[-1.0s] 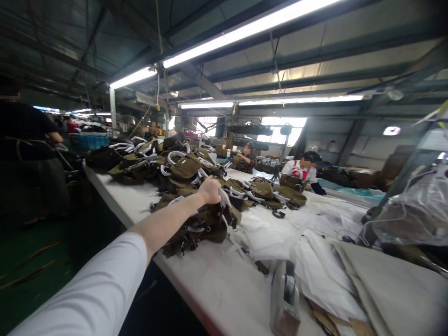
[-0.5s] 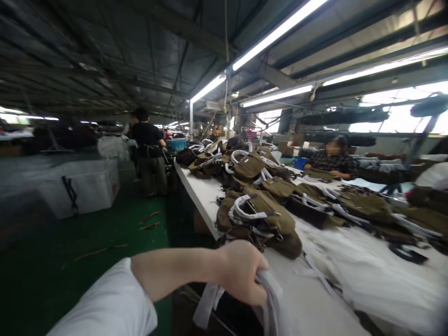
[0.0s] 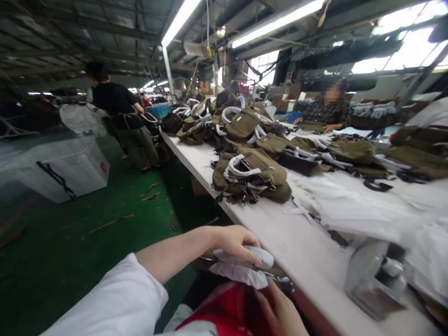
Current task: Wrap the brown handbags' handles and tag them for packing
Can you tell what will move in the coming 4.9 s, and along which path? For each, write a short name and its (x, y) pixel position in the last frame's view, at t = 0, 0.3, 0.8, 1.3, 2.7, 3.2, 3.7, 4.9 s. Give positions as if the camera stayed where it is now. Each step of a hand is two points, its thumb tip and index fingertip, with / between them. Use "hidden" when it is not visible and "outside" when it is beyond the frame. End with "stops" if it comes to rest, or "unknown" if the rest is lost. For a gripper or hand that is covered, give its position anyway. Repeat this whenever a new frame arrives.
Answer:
brown handbag with white-wrapped handles: (239, 271) (240, 267) (226, 275) (225, 271) (237, 292) (240, 281) (246, 286) outside
coiled dark strap: hidden hidden hidden hidden (243, 254) (282, 235) (290, 243) (268, 220)
left hand: (260, 266)/(259, 258) (221, 272)/(236, 264) (224, 269)/(225, 269) (224, 260)/(225, 259) (233, 289)/(236, 280) (245, 268)/(242, 265) (242, 273)/(245, 271) (249, 215)/(245, 217)
right hand: (259, 292)/(253, 273) (272, 280)/(266, 287) unknown

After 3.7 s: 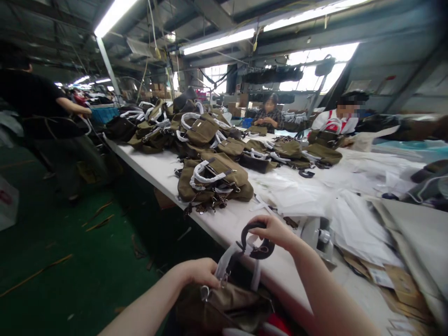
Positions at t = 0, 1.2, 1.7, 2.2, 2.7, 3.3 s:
brown handbag with white-wrapped handles: (224, 308) (367, 304) stops
coiled dark strap: (258, 241) (239, 223) stops
left hand: (219, 289)/(222, 285) (219, 223)/(216, 225) unknown
right hand: (250, 229)/(247, 227) (392, 315)/(382, 308) outside outside outside outside

